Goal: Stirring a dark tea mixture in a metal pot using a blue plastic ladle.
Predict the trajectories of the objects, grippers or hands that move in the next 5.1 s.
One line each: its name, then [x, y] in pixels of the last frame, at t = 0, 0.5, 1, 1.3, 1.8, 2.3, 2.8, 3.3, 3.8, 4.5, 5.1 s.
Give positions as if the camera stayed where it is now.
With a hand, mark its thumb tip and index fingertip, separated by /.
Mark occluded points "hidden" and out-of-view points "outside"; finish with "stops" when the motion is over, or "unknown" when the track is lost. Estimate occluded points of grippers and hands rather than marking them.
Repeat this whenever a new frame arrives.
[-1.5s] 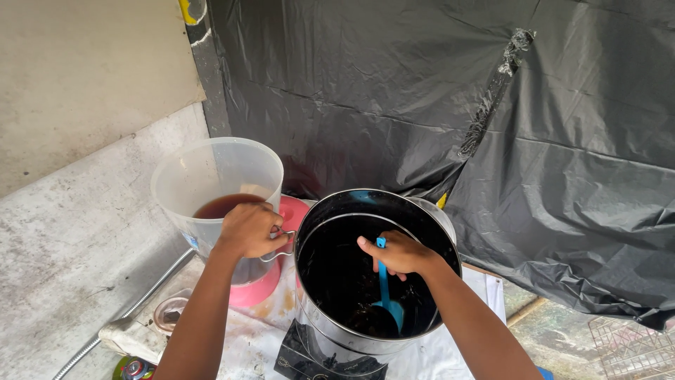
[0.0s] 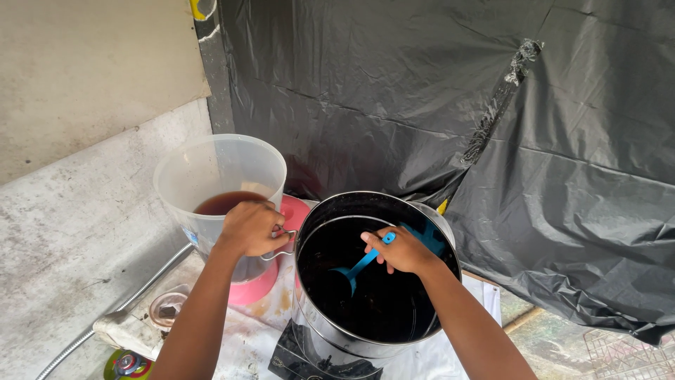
blue plastic ladle: [362, 264] [376, 267] [384, 290] [382, 294] [360, 285] [357, 263] [375, 265] [385, 285] [375, 292] [353, 274] [372, 262]
right hand: [365, 234]/[368, 254] [369, 237]/[376, 260] [364, 256]/[379, 278] [364, 253]/[380, 281] [358, 241]/[360, 269] [366, 233]/[366, 250] [371, 234]/[378, 251] [366, 252]/[380, 275] [362, 252]/[370, 283] [363, 235]/[361, 253] [371, 235]/[374, 254]

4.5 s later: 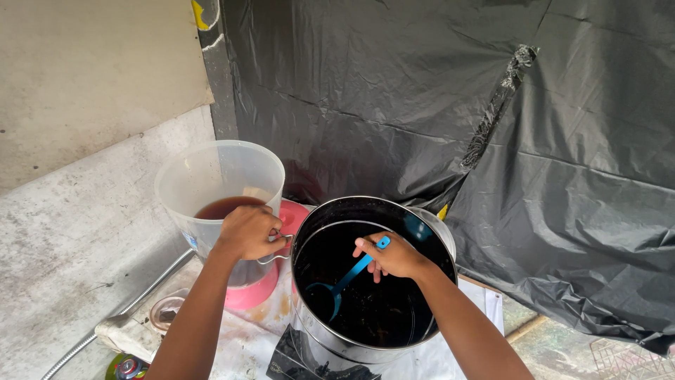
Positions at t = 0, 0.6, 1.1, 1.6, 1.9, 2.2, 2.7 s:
blue plastic ladle: [348, 278] [367, 266] [382, 283] [373, 299] [362, 294] [350, 287] [352, 269]
right hand: [358, 239]/[356, 257] [366, 239]/[369, 258] [368, 251]/[377, 268] [355, 257]/[371, 287] [353, 251]/[354, 276] [354, 244]/[349, 262] [358, 239]/[358, 256]

